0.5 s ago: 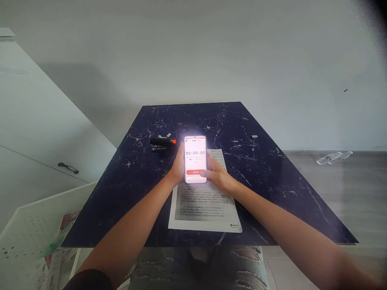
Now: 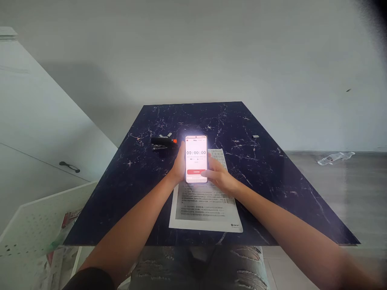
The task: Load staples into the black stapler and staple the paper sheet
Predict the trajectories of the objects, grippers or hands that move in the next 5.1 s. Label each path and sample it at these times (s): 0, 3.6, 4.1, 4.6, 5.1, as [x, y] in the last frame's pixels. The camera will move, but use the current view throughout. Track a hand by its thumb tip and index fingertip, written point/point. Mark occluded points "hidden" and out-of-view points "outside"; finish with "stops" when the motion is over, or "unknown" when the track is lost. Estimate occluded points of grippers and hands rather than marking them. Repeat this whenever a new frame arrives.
left hand: [184, 140]/[205, 146] [147, 194]/[145, 172] [147, 195]/[145, 177] [157, 134]/[161, 136] [161, 141]/[159, 135]

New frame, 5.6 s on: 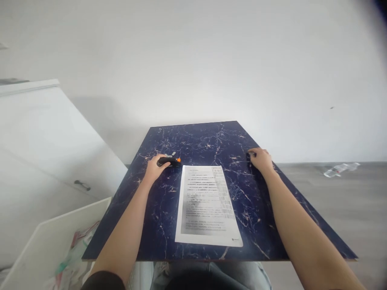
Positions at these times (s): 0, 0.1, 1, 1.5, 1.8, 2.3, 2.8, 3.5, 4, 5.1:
black stapler with orange button: [169, 162] [169, 162] [168, 162] [169, 162] [184, 151] [213, 150] [216, 150] [215, 154] [212, 164] [203, 173]
printed paper sheet: [206, 203] [206, 203] [206, 203] [206, 203] [206, 203] [206, 203] [204, 202] [188, 209] [155, 214] [154, 212]
small silver staple strip: [249, 153] [249, 155] [171, 154] hidden hidden hidden hidden hidden hidden hidden
left hand: [168, 163]/[166, 159] [168, 163]/[166, 159] [155, 155]/[160, 157] [155, 155]/[156, 157] [157, 156]/[160, 158] [186, 174]/[189, 174] [190, 192]/[196, 182] [174, 197]/[181, 186] [146, 200]/[153, 190] [189, 156]/[192, 158]
right hand: [252, 155]/[247, 152] [250, 155]/[246, 154] [173, 153]/[171, 153] [172, 167]/[173, 163] [186, 155]/[187, 153] [215, 156]/[216, 155] [219, 157]/[219, 155] [218, 159]/[220, 159] [214, 169]/[216, 167] [206, 178]/[205, 172]

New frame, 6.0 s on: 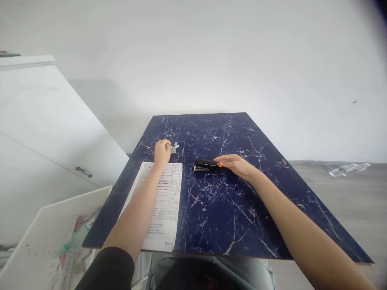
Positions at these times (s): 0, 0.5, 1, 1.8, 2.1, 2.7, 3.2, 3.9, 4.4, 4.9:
left hand: [166, 145]/[171, 146] [164, 145]/[169, 145] [168, 147]/[172, 145] [191, 169]/[192, 167] [195, 171]/[194, 169] [192, 170]/[193, 166] [192, 169]/[193, 164] [180, 148]/[181, 152] [192, 170]/[191, 162] [190, 172]/[187, 168]
right hand: [219, 164]/[215, 161] [220, 166]/[216, 161] [220, 166]/[215, 160] [215, 170]/[210, 162] [213, 172]/[211, 168] [221, 164]/[215, 160] [221, 166]/[218, 160] [221, 165]/[216, 160] [220, 165]/[216, 160] [217, 172]/[216, 167]

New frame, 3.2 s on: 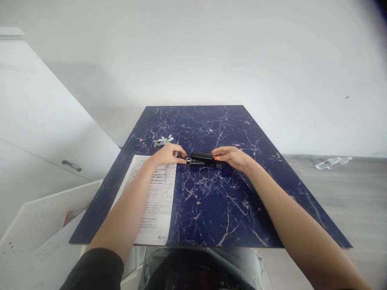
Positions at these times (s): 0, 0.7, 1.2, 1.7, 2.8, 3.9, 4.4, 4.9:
small silver staple strip: hidden hidden hidden hidden hidden [181, 147] [190, 159] [189, 159]
left hand: [187, 162]/[188, 157] [175, 141]/[175, 145] [186, 163]/[186, 155] [184, 165]/[182, 161] [168, 143]/[169, 147] [180, 150]/[182, 147] [190, 159]/[188, 156] [189, 161]/[188, 158]
right hand: [217, 159]/[214, 153] [217, 158]/[212, 153] [216, 158]/[212, 153] [212, 165]/[211, 160] stops

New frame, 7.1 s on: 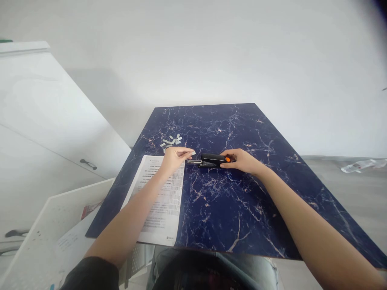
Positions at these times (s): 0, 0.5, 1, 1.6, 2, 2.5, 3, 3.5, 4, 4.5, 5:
small silver staple strip: [193, 153] [198, 161] [196, 161] [196, 160] [196, 161] [195, 156] [196, 161] stops
left hand: [193, 154]/[195, 152] [195, 162]/[198, 162] [192, 163]/[199, 161] [191, 163]/[197, 161] [193, 163]/[199, 161] [192, 157]/[198, 155] [193, 159]/[197, 159] [193, 157]/[196, 158] [193, 159]/[197, 161] stops

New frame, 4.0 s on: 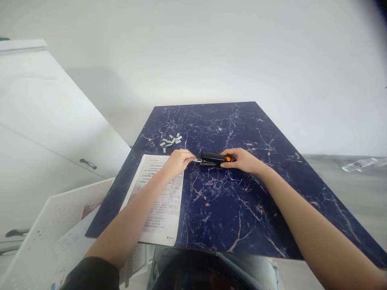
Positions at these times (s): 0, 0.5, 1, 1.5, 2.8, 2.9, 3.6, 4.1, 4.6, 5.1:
left hand: [194, 158]/[197, 161] [195, 161]/[198, 161] [195, 160]/[200, 160] [193, 152]/[196, 152] [199, 163]/[200, 162] [199, 162]/[199, 161] [198, 166]/[199, 165] [194, 167]/[196, 165] [189, 165]/[193, 163] [189, 164]/[193, 161]
right hand: [222, 166]/[220, 161] [222, 166]/[220, 161] [222, 165]/[220, 161] [223, 165]/[220, 161] [224, 165]/[221, 161] [224, 165]/[221, 161] [224, 165]/[221, 161] [224, 166]/[221, 161] [230, 164]/[221, 156] [232, 160]/[223, 156]

